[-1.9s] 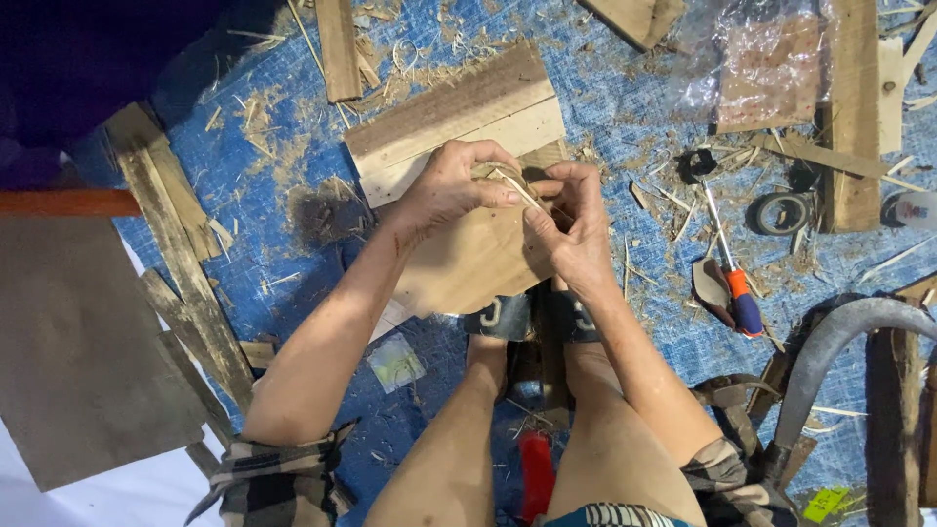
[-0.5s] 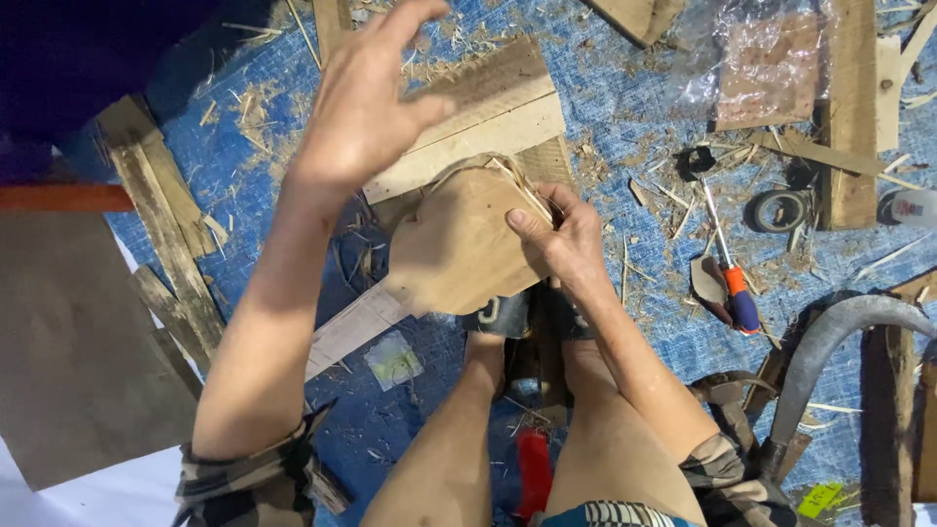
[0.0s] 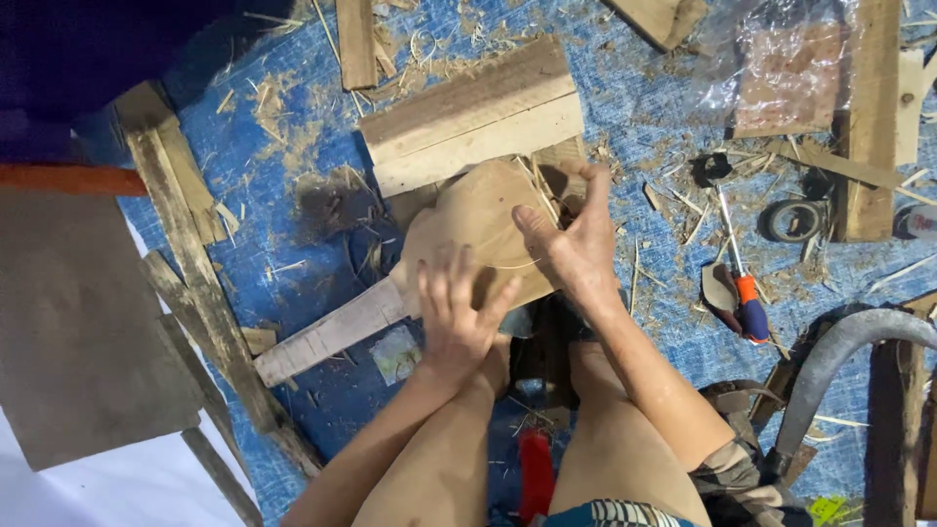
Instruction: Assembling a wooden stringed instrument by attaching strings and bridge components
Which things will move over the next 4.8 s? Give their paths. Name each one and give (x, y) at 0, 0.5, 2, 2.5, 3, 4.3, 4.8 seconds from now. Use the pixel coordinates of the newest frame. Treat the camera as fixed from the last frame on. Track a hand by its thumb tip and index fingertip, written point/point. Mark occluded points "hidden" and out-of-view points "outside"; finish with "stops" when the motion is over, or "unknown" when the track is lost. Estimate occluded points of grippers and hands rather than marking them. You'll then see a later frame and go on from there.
small handmade wooden guitar: (439, 256) (443, 273) (433, 238) (448, 221) (446, 209) stops
left hand: (524, 336)/(522, 280) (448, 291)/(450, 243) (425, 306)/(372, 232) (365, 281)/(370, 229) (364, 255)/(373, 204) (492, 116)/(496, 113) (487, 130)/(485, 135)
right hand: (509, 200)/(559, 161) (549, 181)/(517, 187) (562, 203)/(562, 205) (588, 203)/(588, 190) (585, 204)/(590, 190) (619, 175)/(600, 174) (588, 157)/(589, 144)

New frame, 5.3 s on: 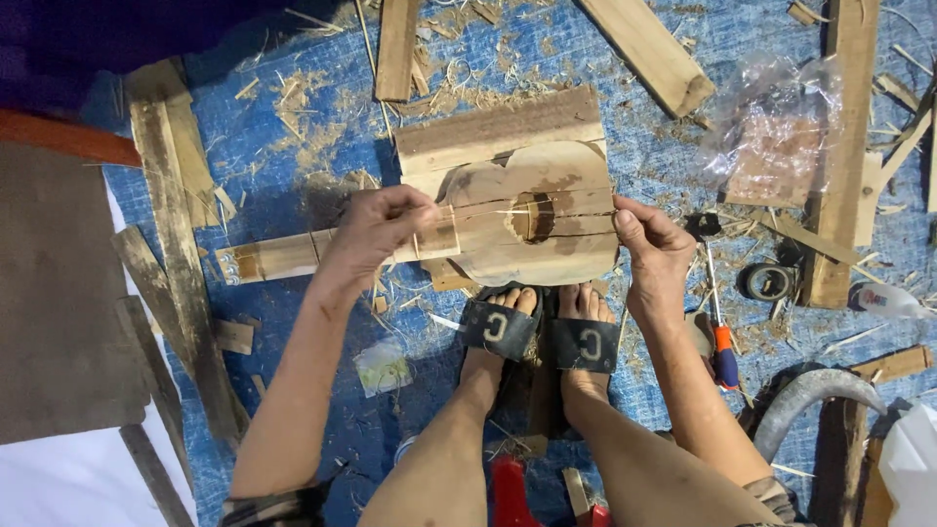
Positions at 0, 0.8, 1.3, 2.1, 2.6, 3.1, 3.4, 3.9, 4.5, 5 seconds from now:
round blue-and-white spool of fishing line: (407, 448) (407, 448) (407, 448) (407, 448) (406, 433) (405, 422) (393, 388) (371, 364) stops
thin clear string with a small wooden peg: (612, 214) (684, 262) (625, 341) (617, 346) (758, 281) (737, 296) (714, 292) (657, 291) (625, 288) (620, 286)
left hand: (437, 213)/(439, 208) (420, 241)/(421, 240) (306, 325)/(305, 327) (583, 339)/(605, 321) (379, 340)/(393, 340) (210, 408)/(217, 398) (359, 364)/(359, 348) (526, 312)/(527, 290) (552, 227)/(549, 212) (558, 208)/(555, 209)
right hand: (620, 208)/(618, 196) (688, 255)/(691, 237) (627, 340)/(619, 322) (628, 364)/(617, 335) (758, 285)/(761, 276) (751, 279)/(761, 278) (734, 280)/(737, 277) (667, 290)/(665, 287) (633, 290)/(633, 290) (624, 285)/(623, 287)

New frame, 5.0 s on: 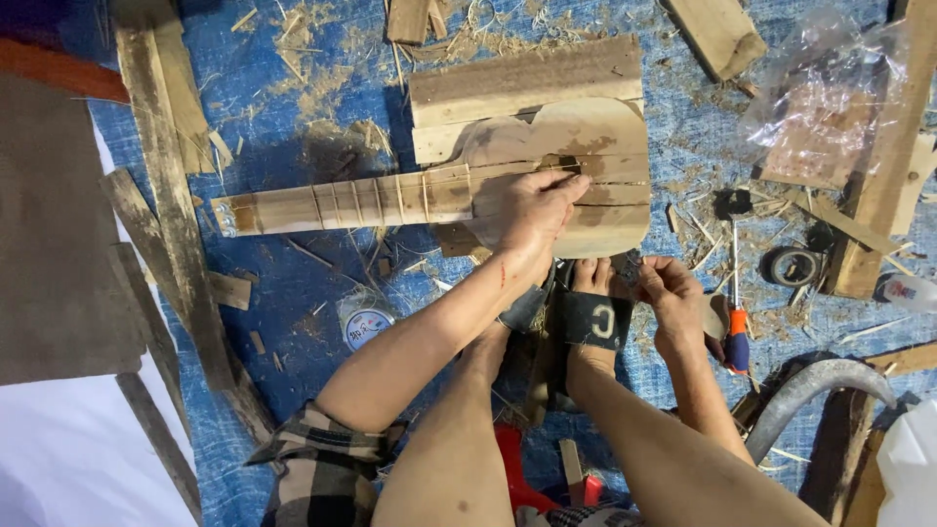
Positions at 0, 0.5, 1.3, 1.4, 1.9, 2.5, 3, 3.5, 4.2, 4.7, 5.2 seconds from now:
small handmade wooden guitar: (477, 190) (481, 193) (483, 195) (482, 195) (481, 193) (493, 193) (477, 193) (451, 221) (447, 211) (446, 184) (447, 182)
thin clear string with a small wooden peg: (638, 265) (639, 248) (642, 194) (642, 194) (646, 204) hidden hidden hidden hidden hidden hidden
left hand: (582, 178)/(577, 178) (588, 178)/(585, 181) (586, 184)/(581, 187) (587, 182)/(580, 185) (581, 181)/(574, 186) (490, 207)/(474, 164) (379, 188)/(377, 166) (347, 235)/(366, 204) (357, 246)/(364, 215) (366, 216)/(366, 178) (596, 180)/(594, 111)
right hand: (640, 264)/(639, 266) (633, 256)/(635, 248) (650, 196)/(657, 176) (647, 195)/(658, 177) (661, 204)/(658, 179) (667, 204)/(685, 153) (673, 170)/(624, 122) (600, 239)/(614, 191) (572, 247)/(606, 235) (580, 201)/(615, 162) (645, 240)/(646, 212)

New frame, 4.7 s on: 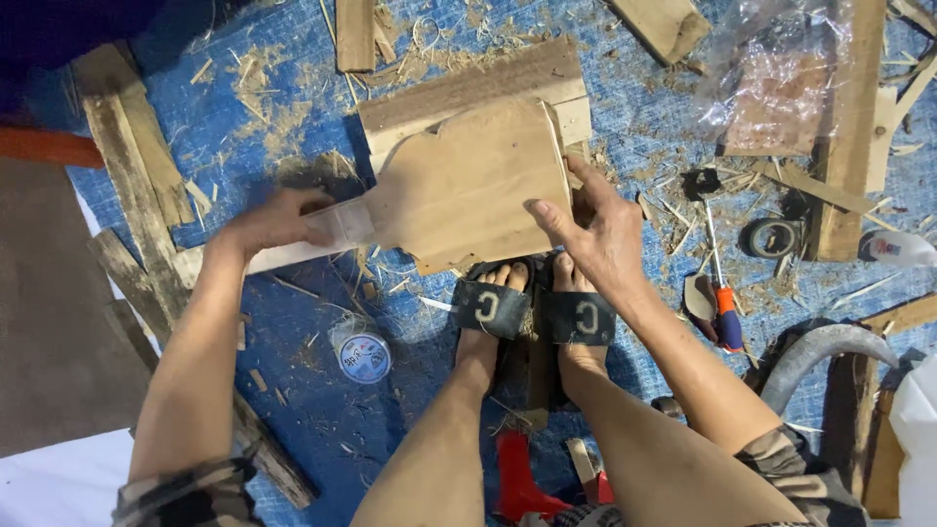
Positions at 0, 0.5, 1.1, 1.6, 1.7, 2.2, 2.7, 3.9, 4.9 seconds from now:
left hand: (340, 242)/(338, 205) (552, 180)/(539, 112) (561, 191)/(561, 127) (560, 190)/(560, 128) (556, 189)/(558, 128) (556, 191)/(559, 128) (560, 187)/(561, 127) (561, 190)/(567, 140) (565, 181)/(574, 157)
right hand: (536, 204)/(567, 160) (604, 233)/(604, 205) (600, 264)/(595, 244) (764, 275)/(766, 274) (774, 264)/(775, 264) (823, 216)/(830, 216) (645, 275)/(653, 281) (654, 167)/(661, 156) (578, 170)/(587, 168)

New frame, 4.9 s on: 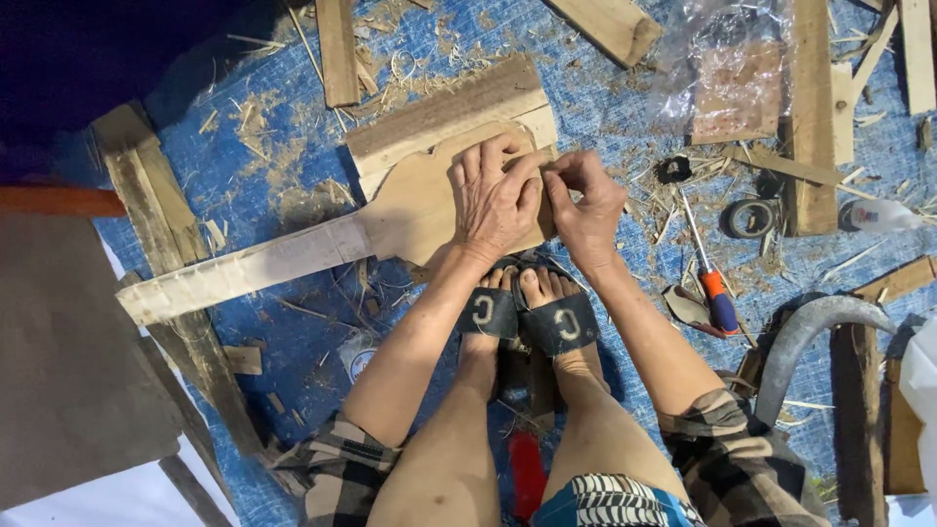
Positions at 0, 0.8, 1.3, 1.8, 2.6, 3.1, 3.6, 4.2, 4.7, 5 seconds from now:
left hand: (538, 182)/(543, 159) (536, 184)/(538, 176) (536, 188)/(533, 177) (537, 188)/(532, 176) (538, 188)/(535, 176) (538, 188)/(533, 175) (532, 188)/(533, 176) (534, 185)/(540, 173) (533, 183)/(545, 166) (533, 185)/(544, 160)
right hand: (548, 171)/(555, 167) (547, 174)/(548, 172) (546, 168)/(548, 175) (545, 170)/(547, 178) (548, 171)/(550, 177) (545, 179)/(542, 177) (573, 188)/(586, 166) (638, 203)/(633, 195) (561, 223)/(563, 229) (572, 213)/(569, 219)

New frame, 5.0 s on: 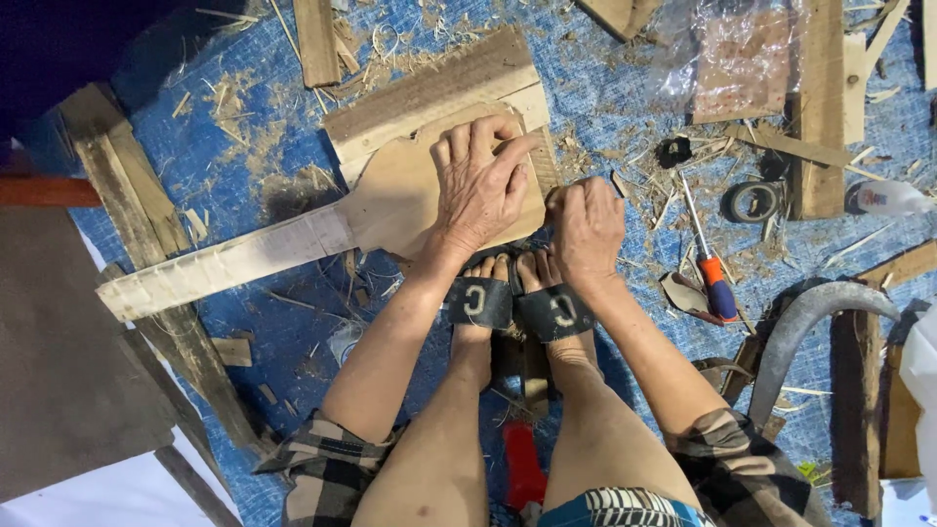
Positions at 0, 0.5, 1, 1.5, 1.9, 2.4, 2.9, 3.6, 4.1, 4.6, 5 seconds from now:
left hand: (523, 171)/(535, 144) (524, 173)/(540, 140) (525, 172)/(537, 151) (531, 166)/(528, 159) (527, 165)/(533, 155) (517, 166)/(525, 139) (525, 164)/(535, 152) (526, 178)/(530, 157) (523, 182)/(524, 177) stops
right hand: (566, 200)/(563, 206) (599, 170)/(579, 168) (561, 161)/(562, 159) (540, 156)/(546, 153) (556, 149)/(558, 149) (540, 151)/(541, 154) (534, 157)/(536, 156) (548, 165)/(539, 154) (561, 177)/(541, 162) (664, 191)/(653, 197) (524, 174)/(526, 173)

